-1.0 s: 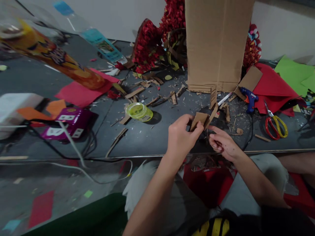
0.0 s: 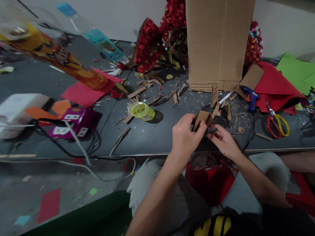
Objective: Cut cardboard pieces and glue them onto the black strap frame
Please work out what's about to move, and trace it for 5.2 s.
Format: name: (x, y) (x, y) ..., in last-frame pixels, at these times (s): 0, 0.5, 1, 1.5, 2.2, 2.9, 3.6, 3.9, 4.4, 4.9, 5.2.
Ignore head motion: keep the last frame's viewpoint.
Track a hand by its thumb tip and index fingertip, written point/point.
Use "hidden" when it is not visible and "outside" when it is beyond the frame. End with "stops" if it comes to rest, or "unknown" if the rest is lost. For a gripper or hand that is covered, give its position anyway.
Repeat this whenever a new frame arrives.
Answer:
black strap frame with cardboard pieces: (208, 117) (207, 119) (206, 117) (203, 114) (207, 116) (215, 115) (213, 116) (212, 115) stops
left hand: (199, 121)/(199, 123) (192, 117)/(199, 117) (197, 116)/(200, 122) (198, 118)/(202, 123) (202, 118)/(206, 117) (213, 120)/(215, 124) (209, 120)/(210, 123) stops
right hand: (207, 135)/(206, 128) (216, 129)/(217, 124) (212, 128)/(204, 116) (202, 127)/(197, 118) (209, 128)/(205, 122) (220, 129)/(217, 121) (238, 127)/(233, 116) (237, 125)/(232, 116) (236, 125)/(231, 116) (236, 125)/(230, 116) (235, 124)/(229, 117)

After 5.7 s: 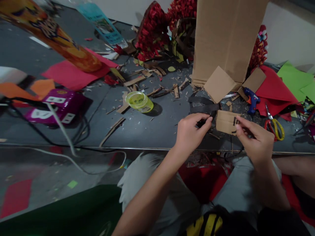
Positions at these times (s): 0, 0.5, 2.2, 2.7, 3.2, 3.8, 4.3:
black strap frame with cardboard pieces: (216, 111) (215, 109) (209, 99) (202, 94) (171, 92) (193, 91) (201, 94)
red and yellow scissors: (272, 124) (272, 124) (304, 135) (279, 140) (252, 146) (274, 131) (283, 131)
left hand: (209, 119)/(212, 121) (208, 116)/(210, 117) (198, 108)/(201, 108) (193, 105)/(198, 103) (166, 93)/(170, 96) (187, 96)/(189, 98) (193, 102)/(194, 102)
right hand: (239, 125)/(233, 118) (242, 128)/(247, 109) (286, 137)/(292, 132) unknown

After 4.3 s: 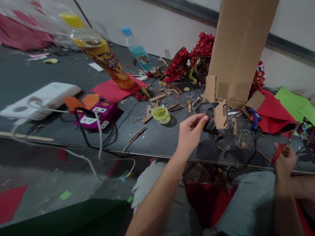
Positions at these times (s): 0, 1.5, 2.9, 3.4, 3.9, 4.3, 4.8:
black strap frame with cardboard pieces: (213, 111) (222, 128) (229, 126) (230, 128) stops
red and yellow scissors: (284, 146) (272, 146) stops
left hand: (208, 117)/(207, 117) (212, 127)/(209, 126) (220, 129)/(221, 130) (222, 132)/(224, 133) (223, 134)/(225, 135) stops

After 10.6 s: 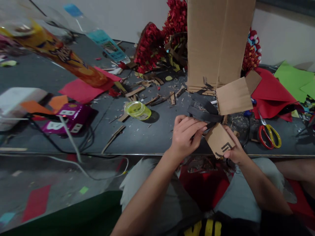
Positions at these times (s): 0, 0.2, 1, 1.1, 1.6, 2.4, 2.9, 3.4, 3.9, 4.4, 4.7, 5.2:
right hand: (223, 158)/(217, 129) (223, 157)/(217, 129) (223, 158)/(217, 129) (223, 158)/(216, 129) (224, 157)/(218, 129) (224, 158)/(217, 129) (223, 157)/(217, 129) (222, 157)/(217, 130) (223, 157)/(216, 130) (223, 157)/(224, 127) (222, 160)/(224, 121) (223, 159)/(221, 121)

